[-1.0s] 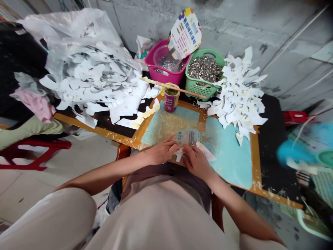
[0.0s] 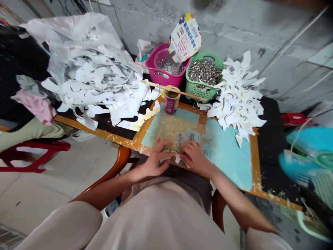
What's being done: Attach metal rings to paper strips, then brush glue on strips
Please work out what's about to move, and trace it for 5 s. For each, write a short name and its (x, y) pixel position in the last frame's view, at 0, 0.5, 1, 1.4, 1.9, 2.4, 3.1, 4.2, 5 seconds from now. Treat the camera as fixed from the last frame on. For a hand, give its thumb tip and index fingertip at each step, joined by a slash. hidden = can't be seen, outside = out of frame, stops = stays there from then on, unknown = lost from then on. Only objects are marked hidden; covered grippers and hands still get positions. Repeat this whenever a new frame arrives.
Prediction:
white paper strip with metal rings: (177, 157) (178, 165) (177, 165) (175, 164) (182, 165) (185, 163) (185, 159) (191, 160) (194, 161)
left hand: (169, 159)/(178, 153) (174, 161)/(175, 155) (169, 158)/(164, 151) (175, 170)/(171, 175) (184, 172)/(175, 168) (186, 165)/(176, 169) (184, 155)/(175, 167) (185, 157)/(191, 157) (190, 156)/(191, 159)
right hand: (180, 155)/(181, 155) (181, 162)/(178, 153) (182, 163)/(182, 162) (180, 168)/(178, 161) (187, 164)/(191, 171) (189, 157)/(193, 166) (192, 160)/(188, 158) (199, 160)/(194, 152) (199, 166)/(197, 157)

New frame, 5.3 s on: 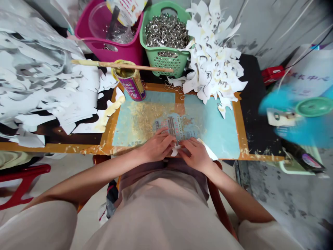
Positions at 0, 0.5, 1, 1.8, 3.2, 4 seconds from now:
white paper strip with metal rings: (177, 149) (177, 150) (177, 150) (176, 149) (167, 169) (169, 162)
left hand: (171, 145)/(175, 144) (173, 146)/(176, 145) (171, 146)/(174, 148) (167, 157)/(175, 151) (155, 153)/(162, 168) (174, 176)/(171, 181)
right hand: (180, 150)/(179, 148) (181, 145)/(179, 148) (181, 148)/(179, 149) (185, 146)/(184, 142) (190, 165)/(193, 169) (182, 159)/(179, 179)

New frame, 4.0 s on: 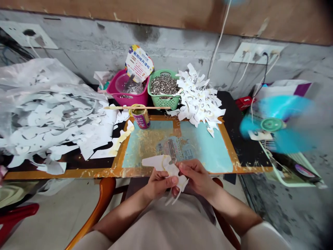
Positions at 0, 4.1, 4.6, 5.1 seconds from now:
white paper strip with metal rings: (172, 171) hidden (205, 78) hidden
left hand: (176, 179)/(175, 189) (163, 172)/(168, 161) (143, 163)/(144, 160) (151, 147)/(157, 139)

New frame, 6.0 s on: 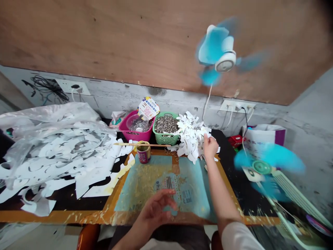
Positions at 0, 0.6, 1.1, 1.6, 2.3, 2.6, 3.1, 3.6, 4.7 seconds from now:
white paper strip with metal rings: (200, 141) (197, 150) (187, 165) (178, 167) (183, 174) (182, 173) (183, 179) (178, 175) (172, 175)
left hand: (171, 215)/(174, 196) (190, 157)/(199, 165) (197, 170)/(193, 180) (191, 176)/(181, 189) (188, 179)/(174, 193) (189, 179)/(173, 192) (182, 181)/(171, 190) (176, 171)/(170, 192) (174, 170)/(176, 180)
right hand: (205, 133)/(207, 142) (203, 149)/(206, 149) (213, 165)/(217, 158) (192, 168)/(193, 170) (200, 170)/(196, 162) (192, 172)/(192, 178) (187, 169)/(189, 179) (185, 172)/(186, 179) (183, 173)/(183, 179)

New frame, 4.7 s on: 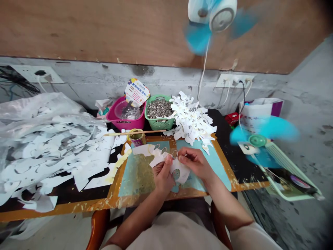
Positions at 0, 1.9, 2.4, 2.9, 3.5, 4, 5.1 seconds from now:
white paper strip with metal rings: (169, 160) (192, 159) (200, 131) (207, 107) hidden hidden hidden
left hand: (169, 155)/(173, 164) (188, 155)/(191, 157) (178, 151)/(180, 153) (148, 151)/(156, 143) (149, 151)/(165, 146) (159, 161)/(174, 152) (168, 143)/(167, 147)
right hand: (179, 156)/(180, 162) (198, 149)/(182, 139) unknown

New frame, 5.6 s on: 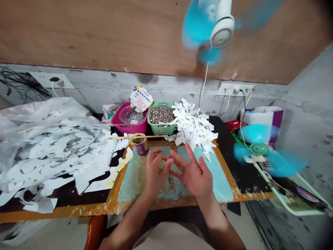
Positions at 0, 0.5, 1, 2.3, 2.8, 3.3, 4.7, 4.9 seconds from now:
left hand: (170, 158)/(169, 163) (170, 161)/(171, 165) (94, 217)/(91, 210) (105, 207)/(98, 195) (82, 235)/(93, 218) (45, 241)/(62, 225) (96, 195)/(98, 187) (107, 184)/(109, 181)
right hand: (201, 155)/(186, 143) (186, 166)/(176, 151) (197, 169)/(187, 165) (187, 173)/(177, 172) (189, 175)/(177, 177) (189, 177)/(177, 180) (182, 182)/(174, 183) (177, 174)/(173, 171)

